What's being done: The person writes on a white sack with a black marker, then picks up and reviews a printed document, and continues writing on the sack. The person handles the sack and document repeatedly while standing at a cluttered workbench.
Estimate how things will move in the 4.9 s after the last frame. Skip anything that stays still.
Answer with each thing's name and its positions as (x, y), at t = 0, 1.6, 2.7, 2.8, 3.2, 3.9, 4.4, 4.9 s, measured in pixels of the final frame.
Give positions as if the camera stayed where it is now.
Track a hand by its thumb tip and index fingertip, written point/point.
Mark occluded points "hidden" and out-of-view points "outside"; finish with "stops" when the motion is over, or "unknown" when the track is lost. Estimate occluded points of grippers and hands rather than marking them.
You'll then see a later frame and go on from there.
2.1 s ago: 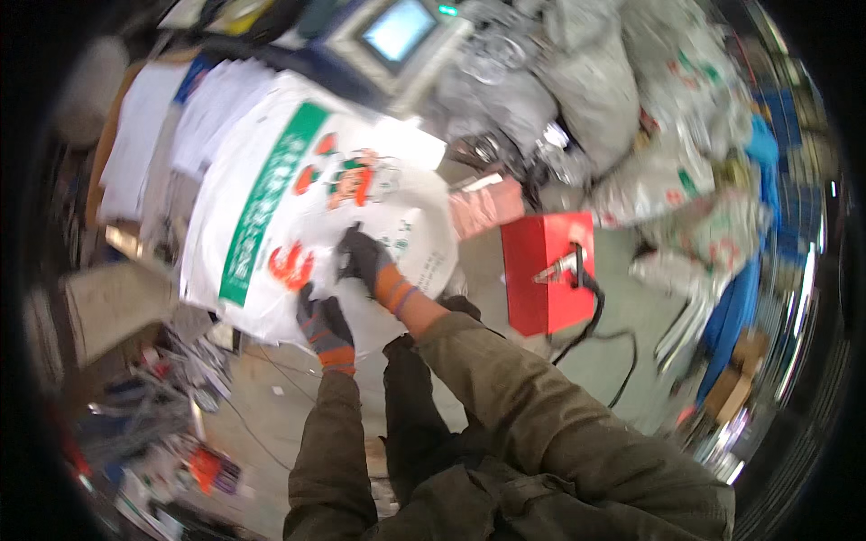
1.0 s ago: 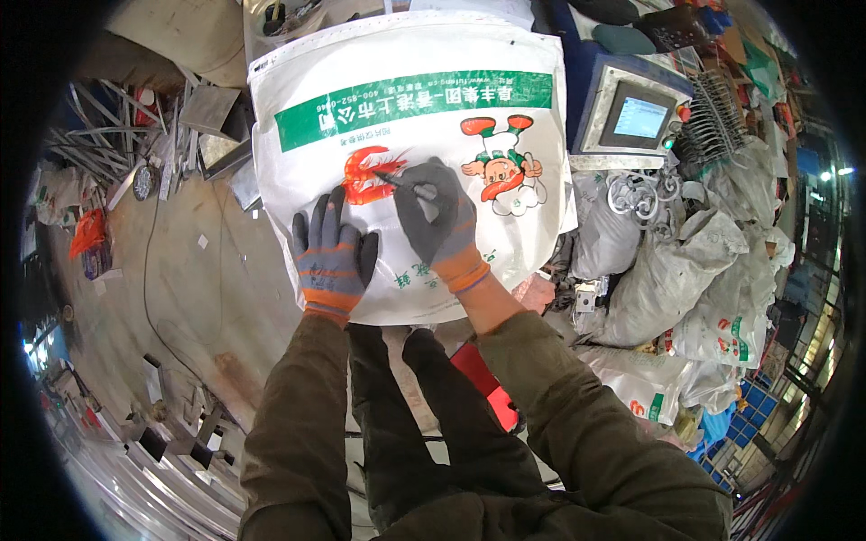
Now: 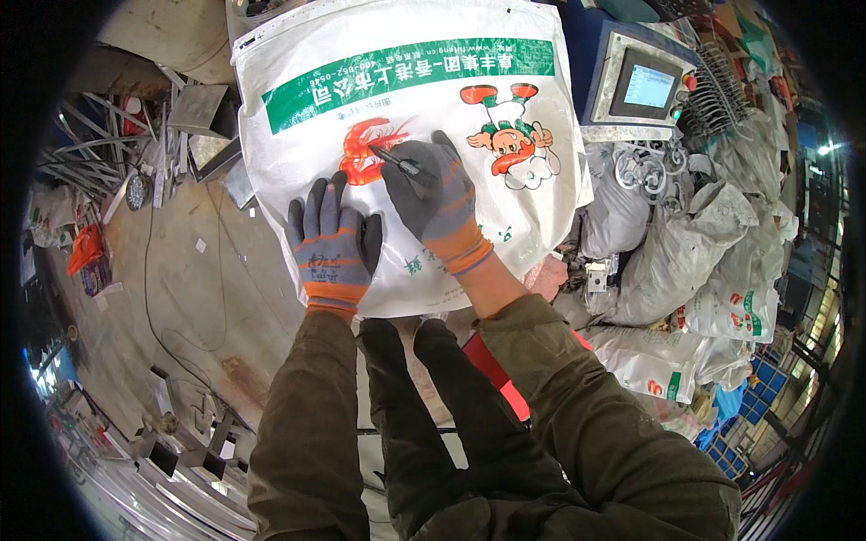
black marker pen: (401, 164) (412, 162) (410, 165) (409, 165) (409, 169) (428, 160) (420, 173) (419, 170)
right hand: (391, 169)/(400, 151) (403, 168)/(411, 156) (397, 169)/(406, 153) (396, 170)/(405, 153) (391, 177)/(397, 160) (423, 169)/(431, 154) (409, 180)/(417, 164) (412, 175)/(421, 157)

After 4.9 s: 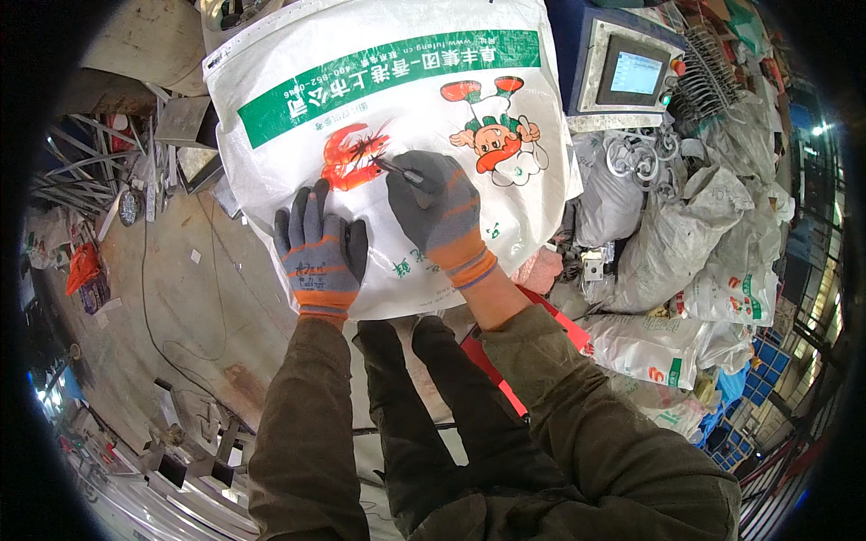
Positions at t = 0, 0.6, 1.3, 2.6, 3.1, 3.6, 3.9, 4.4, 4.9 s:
black marker pen: (402, 173) (400, 182) (415, 172) (411, 183) (416, 189) (430, 181) (437, 173) (437, 166) (444, 152)
right hand: (395, 178)/(403, 160) (395, 186)/(400, 174) (407, 181)/(415, 170) (405, 190)/(412, 174) (410, 195)/(414, 181) (423, 186)/(432, 175) (430, 173)/(437, 161) (433, 173)/(440, 160) (438, 159)/(448, 145)

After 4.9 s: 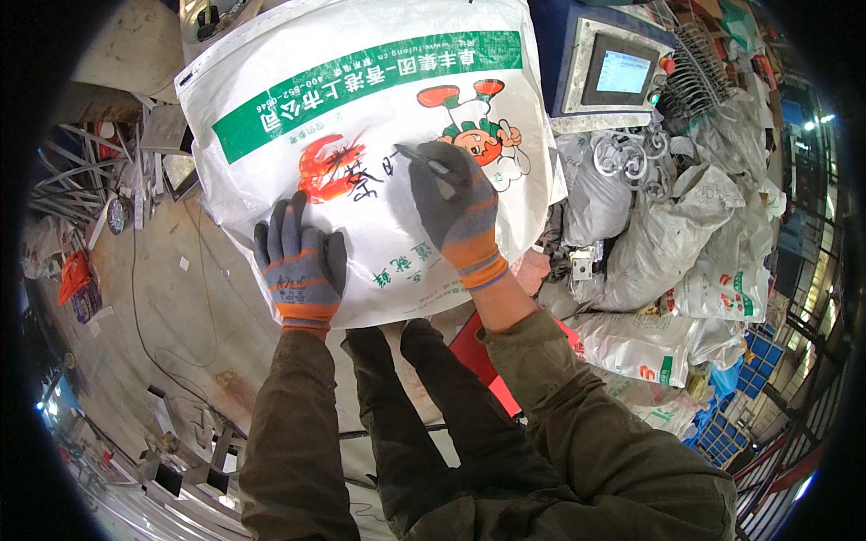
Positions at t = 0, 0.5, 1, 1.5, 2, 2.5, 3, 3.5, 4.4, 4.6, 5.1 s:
black marker pen: (422, 160) (427, 170) (433, 178) (429, 183) (458, 160) (457, 164) (453, 157) (460, 165) (409, 218) (416, 212) (413, 225)
right hand: (417, 167)/(426, 153) (420, 180)/(427, 166) (429, 182)/(438, 168) (426, 184)/(432, 175) (455, 167)/(469, 154) (451, 168)/(463, 157) (447, 167)/(460, 159) (459, 168)/(467, 157) (401, 260)/(392, 233) (403, 258)/(395, 229) (402, 268)/(395, 243)

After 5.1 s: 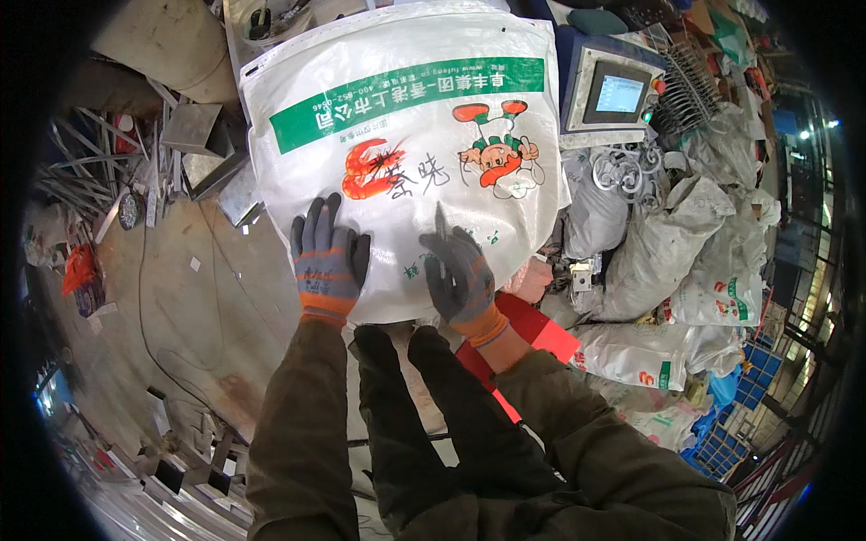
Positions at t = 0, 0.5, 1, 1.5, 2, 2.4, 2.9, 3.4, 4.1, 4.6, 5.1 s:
black marker pen: (441, 223) (410, 247) (413, 247) (407, 255) (409, 252) (406, 250) (405, 249) (404, 251) (406, 250) (414, 245) (425, 240)
right hand: (429, 262)/(425, 238) (409, 258)/(410, 239) (410, 256)/(415, 236) (403, 263)/(409, 244) (405, 259)/(411, 243) (402, 259)/(407, 243) (402, 257)/(406, 239) (402, 259)/(407, 239) (402, 257)/(404, 241) (409, 249)/(413, 235) (420, 241)/(424, 227)

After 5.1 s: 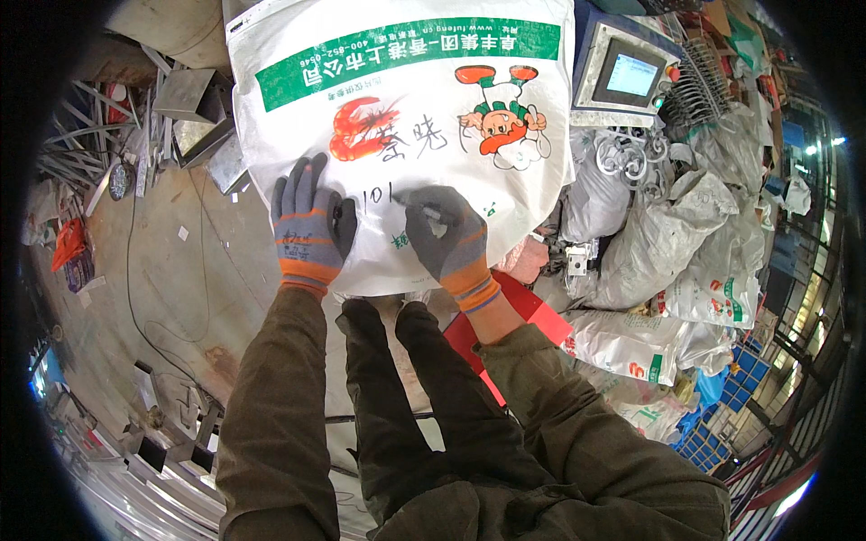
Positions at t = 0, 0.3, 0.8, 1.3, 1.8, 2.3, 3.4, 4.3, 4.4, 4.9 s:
black marker pen: (417, 208) (421, 196) (438, 210) (464, 196) (461, 194) (460, 190) (459, 193) (457, 197) (460, 197) (472, 188)
right hand: (411, 209)/(416, 194) (418, 203)/(423, 190) (431, 209)/(435, 202) (460, 197)/(465, 188) (458, 196)/(465, 184) (455, 197)/(459, 182) (454, 199)/(459, 184) (453, 202)/(457, 188) (452, 205)/(458, 188) (467, 197)/(474, 181)

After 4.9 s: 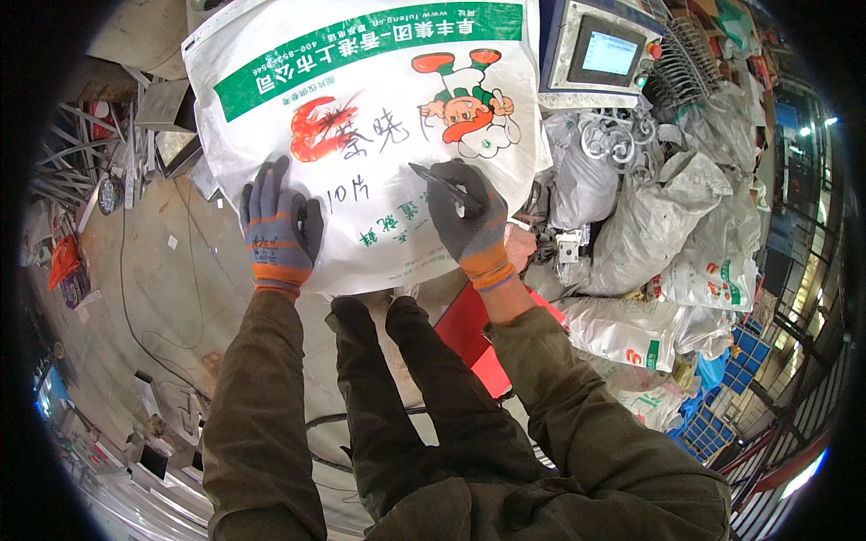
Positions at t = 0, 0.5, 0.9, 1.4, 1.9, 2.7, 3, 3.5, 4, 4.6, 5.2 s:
black marker pen: (440, 180) (438, 177) (442, 173) (450, 176) (450, 179) (425, 232) (379, 266) (383, 250) (376, 254) (378, 253) outside
left hand: (310, 203)/(297, 201) (311, 203)/(298, 199) (310, 203)/(298, 199) (310, 202)/(298, 201) (307, 202)/(296, 202) (306, 202)/(295, 204) (309, 202)/(296, 200) (311, 202)/(298, 200) (315, 202)/(299, 199) (318, 210)/(303, 207) (321, 216)/(308, 213)
right hand: (435, 189)/(441, 172) (430, 187)/(434, 172) (436, 183)/(440, 171) (446, 179)/(449, 166) (446, 182)/(449, 174) (415, 234)/(414, 221) (374, 269)/(372, 255) (379, 256)/(381, 240) (373, 262)/(377, 242) (377, 259)/(383, 244) outside

